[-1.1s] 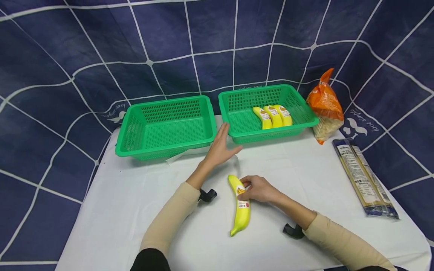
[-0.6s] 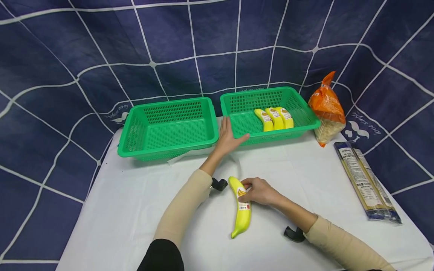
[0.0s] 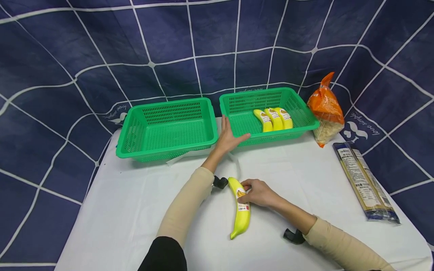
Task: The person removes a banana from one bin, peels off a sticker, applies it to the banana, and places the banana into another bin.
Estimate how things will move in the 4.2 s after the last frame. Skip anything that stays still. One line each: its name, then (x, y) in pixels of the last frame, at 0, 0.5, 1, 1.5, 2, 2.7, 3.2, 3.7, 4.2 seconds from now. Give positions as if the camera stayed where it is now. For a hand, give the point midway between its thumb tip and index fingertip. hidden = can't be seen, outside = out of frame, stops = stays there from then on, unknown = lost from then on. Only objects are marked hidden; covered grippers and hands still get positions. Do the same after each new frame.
yellow banana with sticker: (242, 208) (244, 208) (250, 204) (263, 182) (263, 135) (252, 111) (254, 117) (254, 123) hidden
right hand: (237, 196) (238, 197) (244, 192) (256, 168) (257, 122) (248, 103) (250, 109) (250, 119) unknown

